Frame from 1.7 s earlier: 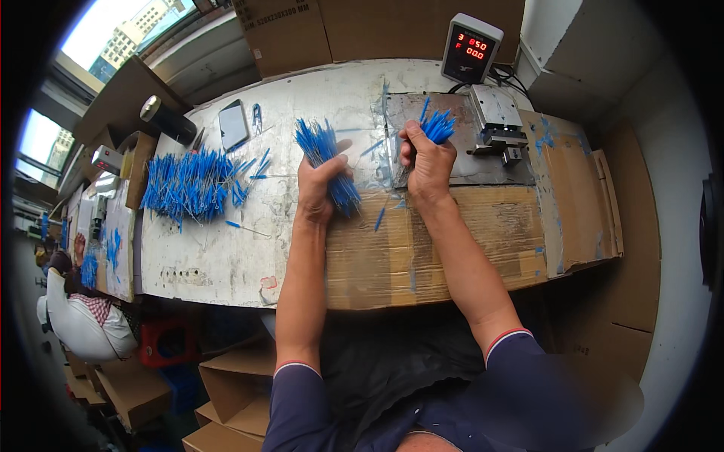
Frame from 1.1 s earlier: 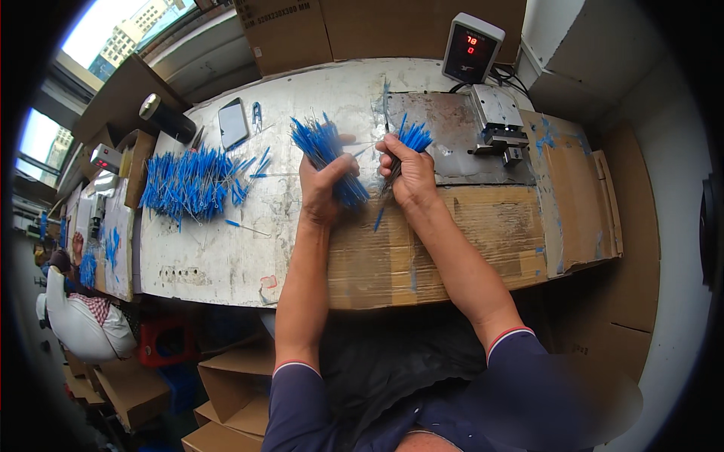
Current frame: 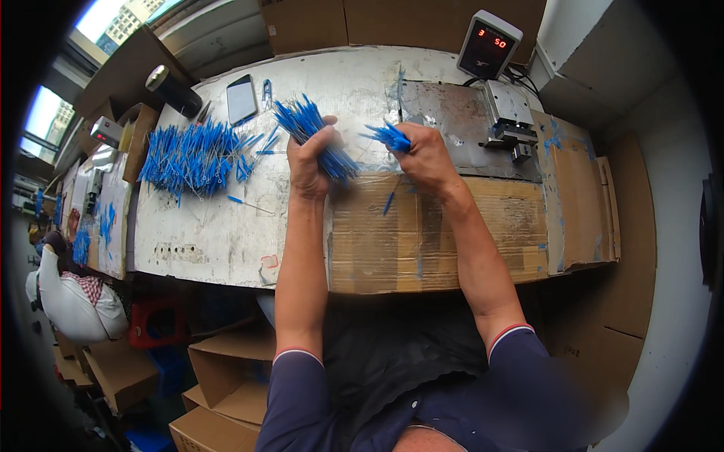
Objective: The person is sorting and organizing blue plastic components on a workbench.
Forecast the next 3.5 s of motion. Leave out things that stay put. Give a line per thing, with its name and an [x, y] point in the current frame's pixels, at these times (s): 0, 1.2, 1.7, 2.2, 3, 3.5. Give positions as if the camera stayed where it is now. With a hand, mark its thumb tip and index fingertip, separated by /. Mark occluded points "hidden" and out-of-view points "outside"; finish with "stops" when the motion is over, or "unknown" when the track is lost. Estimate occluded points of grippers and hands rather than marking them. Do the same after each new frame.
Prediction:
loose bundle of blue-handled needles: [316, 140] [328, 142] [354, 149] [358, 152] [359, 157] [365, 158]
aligned bundle of blue-handled needles: [395, 139] [424, 149] [395, 126] [407, 122] [412, 123] [413, 124]
left hand: [332, 131]/[321, 110] [336, 138]/[334, 108] [368, 154]/[376, 139] [371, 157]/[380, 132] [375, 157]/[379, 139] [383, 161]/[379, 141]
right hand: [393, 146]/[389, 143] [402, 160]/[403, 156] [375, 133]/[377, 130] [388, 130]/[388, 131] [390, 130]/[392, 129] [392, 127]/[394, 126]

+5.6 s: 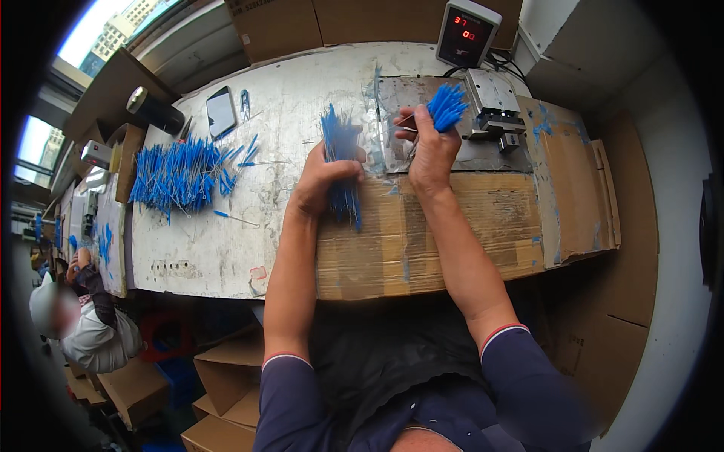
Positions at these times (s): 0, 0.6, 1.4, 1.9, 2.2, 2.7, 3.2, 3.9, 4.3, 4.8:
loose bundle of blue-handled needles: [342, 165] [295, 156] [301, 155] [315, 156] [329, 157] [326, 160] [340, 164] stops
aligned bundle of blue-handled needles: [441, 115] [357, 148] [353, 161] [407, 124] [402, 126] [389, 125] [389, 127] [388, 126] [387, 127] [376, 127]
left hand: [356, 166]/[358, 136] [288, 140]/[301, 120] [296, 139]/[302, 124] [324, 140]/[314, 122] [343, 147]/[334, 125] [334, 156]/[342, 121] [351, 166]/[362, 132] [355, 170]/[365, 132] [347, 170]/[360, 131] [352, 170]/[363, 147]
right hand: [423, 106]/[411, 108] [344, 167]/[342, 157] [327, 179]/[328, 160] [375, 131]/[373, 121] [371, 130]/[369, 128] [361, 137]/[364, 135] [363, 138]/[364, 138] [364, 140]/[362, 137] [363, 140]/[358, 136] [355, 147]/[354, 145]

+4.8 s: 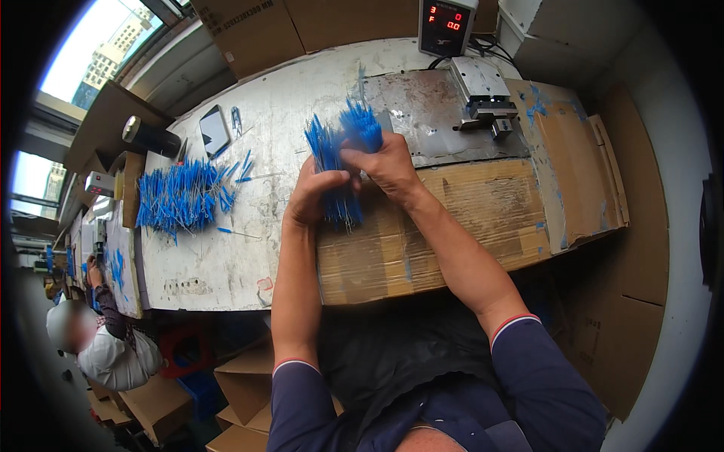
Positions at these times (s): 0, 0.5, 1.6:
left hand: [343, 175]/[354, 150] [344, 174]/[353, 148] [337, 155]/[328, 132]

